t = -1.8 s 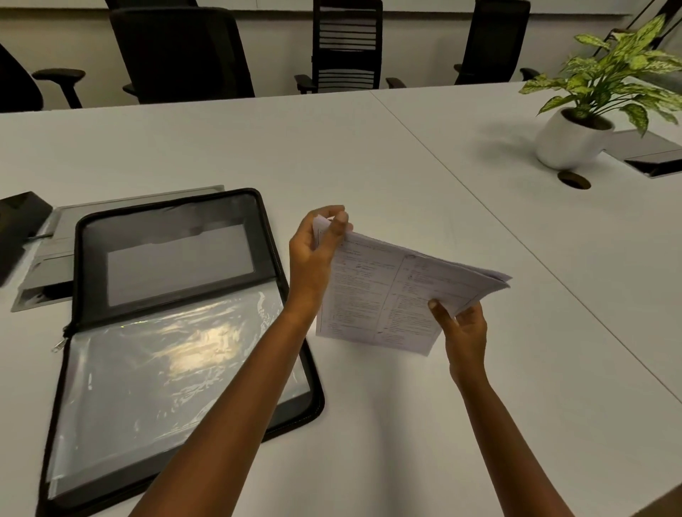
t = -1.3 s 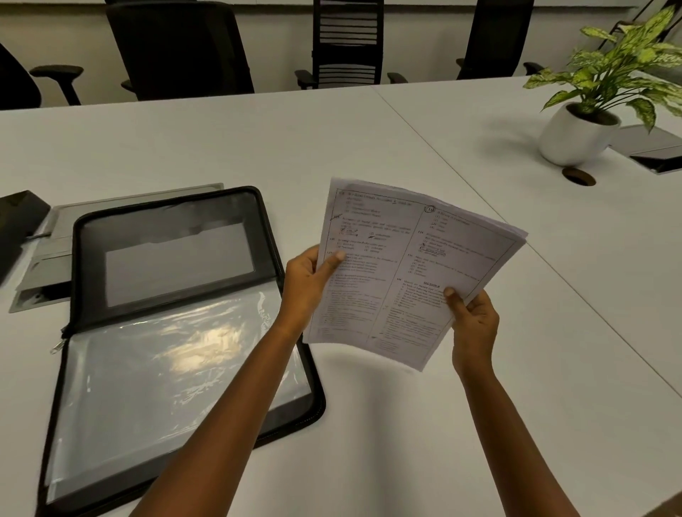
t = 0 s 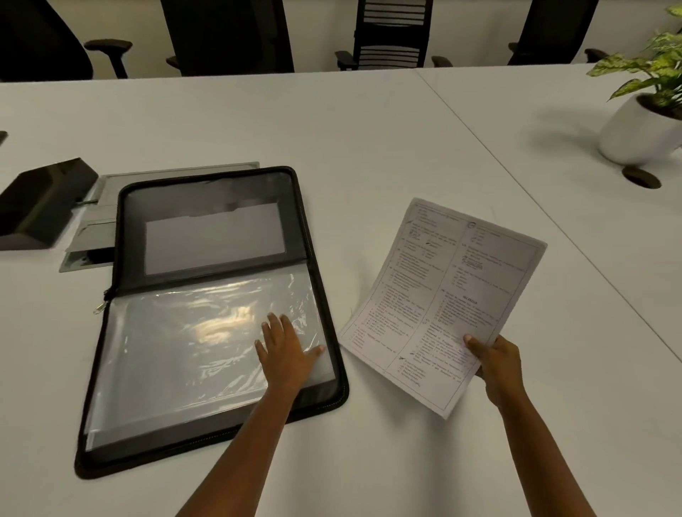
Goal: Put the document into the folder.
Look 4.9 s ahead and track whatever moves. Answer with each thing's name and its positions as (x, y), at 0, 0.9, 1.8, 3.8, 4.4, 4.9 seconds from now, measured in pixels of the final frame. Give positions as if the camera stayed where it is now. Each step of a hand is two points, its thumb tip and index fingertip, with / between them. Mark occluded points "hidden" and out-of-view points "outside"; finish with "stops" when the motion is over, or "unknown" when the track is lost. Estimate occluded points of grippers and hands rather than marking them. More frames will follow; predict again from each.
printed paper document: (439, 301) (398, 272) (374, 265) (370, 298) (374, 301) (347, 308)
left hand: (321, 342)/(279, 312) (320, 347)/(317, 333) (321, 391)/(324, 371) (327, 385)/(325, 370) (320, 408)/(324, 383) (323, 402)/(327, 380)
right hand: (467, 338)/(468, 326) (416, 303)/(419, 292) (385, 301)/(388, 297) (341, 345)/(334, 349) (456, 304)/(450, 308) (425, 303)/(419, 293)

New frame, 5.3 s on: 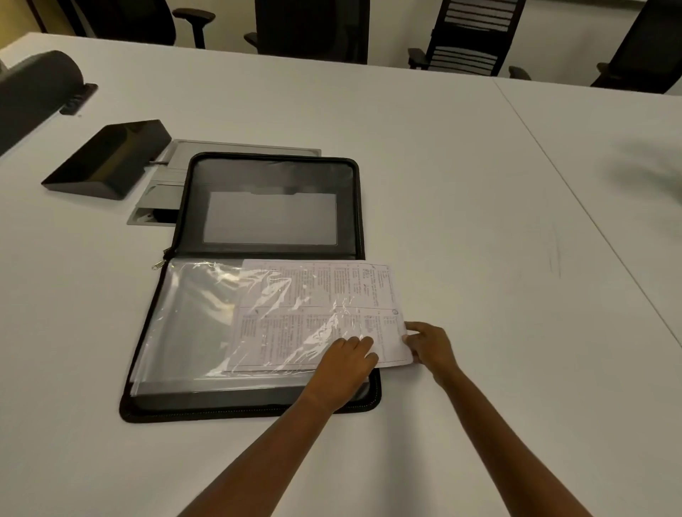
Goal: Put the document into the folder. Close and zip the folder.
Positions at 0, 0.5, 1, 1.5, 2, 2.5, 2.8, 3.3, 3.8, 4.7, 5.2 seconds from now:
printed paper document: (320, 314) (290, 312) (289, 313) (257, 313) (248, 314) (282, 326) (308, 328) (309, 330) (309, 330) hidden hidden
blue and black zip folder: (262, 272) (262, 272) (262, 271) (255, 270) (251, 271) (272, 284) (283, 290) (285, 287) (282, 285) (324, 342) (335, 345)
left hand: (349, 406)/(361, 387) (347, 369)/(349, 340) (153, 335)/(137, 327) (142, 329)/(145, 323) (142, 330)/(143, 331) (198, 361)/(186, 375) (230, 357)/(221, 376) (179, 263)/(171, 265) (157, 251)/(178, 257) (244, 374)/(254, 356) (260, 323)/(265, 296)
right hand: (408, 339)/(402, 326) (379, 332)/(378, 320) (374, 316)/(371, 333) (344, 301)/(353, 295) (332, 303)/(348, 291) (341, 335)/(362, 315) (350, 346)/(374, 325) (350, 363)/(374, 335) (356, 367)/(380, 337) (428, 341)/(416, 340) (385, 386)/(408, 385)

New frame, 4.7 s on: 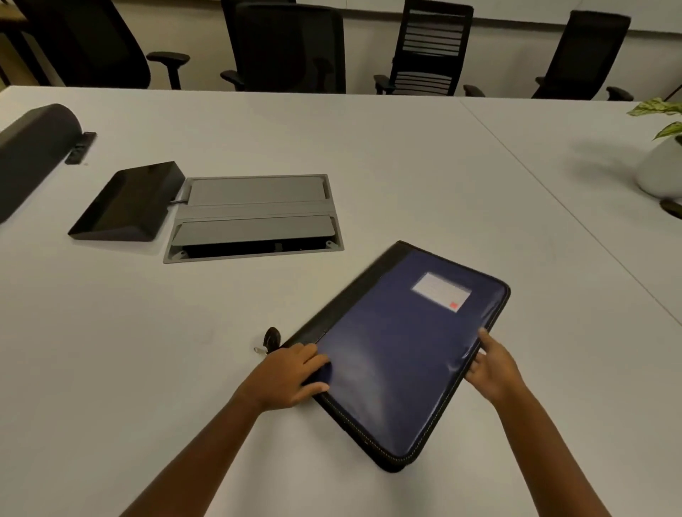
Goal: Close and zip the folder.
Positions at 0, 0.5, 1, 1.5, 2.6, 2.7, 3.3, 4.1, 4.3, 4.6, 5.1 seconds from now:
blue and black zip folder: (392, 343) (393, 346) (386, 349) (346, 340) (333, 341) (333, 342) (338, 341) (333, 347) (332, 348) (333, 347) (330, 351)
left hand: (333, 381)/(326, 367) (319, 338)/(316, 313) (317, 353)/(310, 352) (280, 387)/(274, 381) (275, 385)/(268, 383) (275, 386)/(266, 382) (247, 411)/(257, 422) (238, 469)/(242, 474) (237, 471)/(240, 476) (242, 474)/(237, 478) (232, 453)/(226, 468)
right hand: (477, 329)/(462, 331) (443, 376)/(459, 373) (452, 367)/(456, 353) (409, 328)/(410, 310) (379, 350)/(390, 326) (380, 351)/(391, 327) (327, 410)/(333, 399) (242, 484)/(260, 478) (239, 484)/(261, 475) (255, 483)/(263, 475) (284, 480)/(286, 481)

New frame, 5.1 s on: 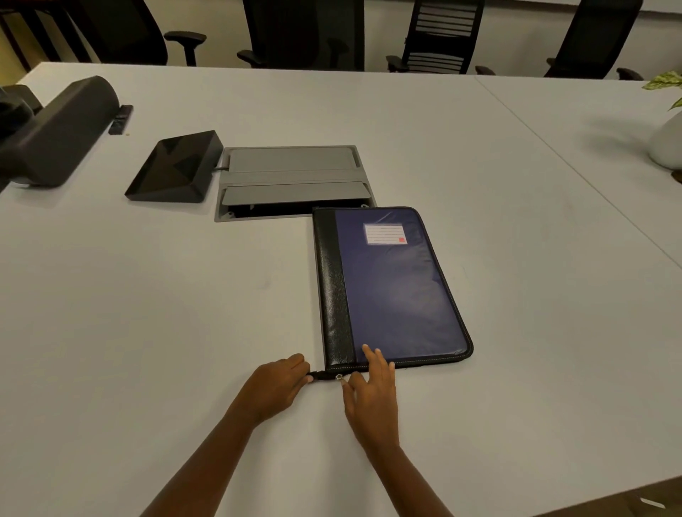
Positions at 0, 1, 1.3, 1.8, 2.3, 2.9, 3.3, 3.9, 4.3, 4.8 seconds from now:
blue and black zip folder: (386, 286) (390, 288) (392, 286) (387, 286) (389, 287) (387, 283) (385, 280) (380, 275) stops
left hand: (312, 363)/(299, 383) (299, 386)/(296, 383) (349, 351)/(344, 331) (451, 359)/(453, 319) (468, 356)/(470, 327) (470, 355)/(473, 328) (467, 351)/(472, 327) (475, 349)/(473, 337) (461, 348)/(461, 339) (453, 287)/(436, 263)
right hand: (347, 397)/(351, 395) (476, 362)/(476, 372) (475, 360)/(474, 365) (476, 358)/(475, 353) (469, 366)/(476, 359) (471, 339)/(476, 331) (464, 315)/(469, 311) (451, 292)/(457, 294) (451, 291)/(459, 292) (440, 267)/(442, 267)

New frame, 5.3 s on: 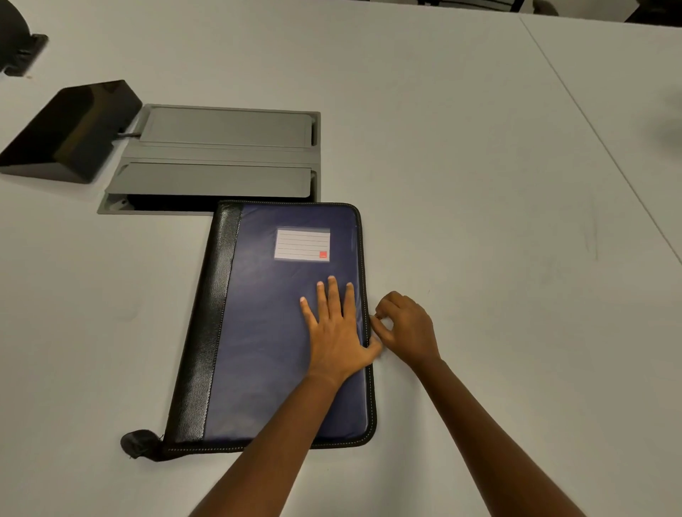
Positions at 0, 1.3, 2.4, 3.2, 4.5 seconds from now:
blue and black zip folder: (277, 318) (276, 318) (270, 322) (272, 327) (285, 330)
left hand: (380, 329)/(347, 277) (372, 324)/(348, 304) (353, 337)/(354, 307) (353, 351)/(354, 322) (283, 224)/(270, 197)
right hand: (373, 318)/(380, 319) (375, 316)/(372, 311) (379, 311)/(377, 312) (380, 232)/(377, 234) (377, 235)/(372, 237)

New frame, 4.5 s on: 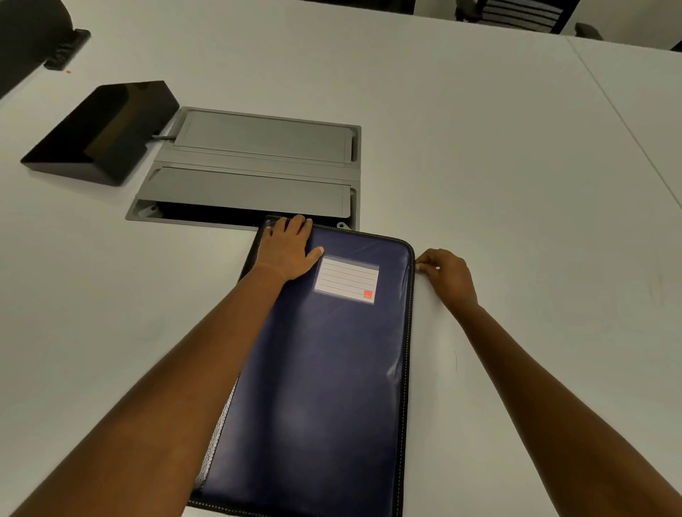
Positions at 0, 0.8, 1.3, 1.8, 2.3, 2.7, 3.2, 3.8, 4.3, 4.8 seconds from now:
blue and black zip folder: (314, 362) (328, 376) (329, 373) (331, 373) (327, 372) (328, 372) (327, 372) (324, 373) (326, 380) (321, 402)
left hand: (321, 246)/(308, 214) (322, 270)/(307, 237) (324, 270)/(309, 238) (326, 270)/(310, 239) (358, 236)/(349, 239) (347, 234)/(340, 239) (280, 229)/(275, 236) (250, 239)/(248, 248) (254, 282)/(240, 273) (247, 394)/(217, 372)
right hand: (422, 265)/(415, 266) (415, 254)/(410, 256) (384, 238)/(379, 239) (364, 235)/(357, 235) (369, 235)/(360, 237) (364, 246)/(369, 251) (363, 246)/(369, 250) (366, 246)/(372, 250) (386, 283)/(396, 260) (400, 404)/(417, 370)

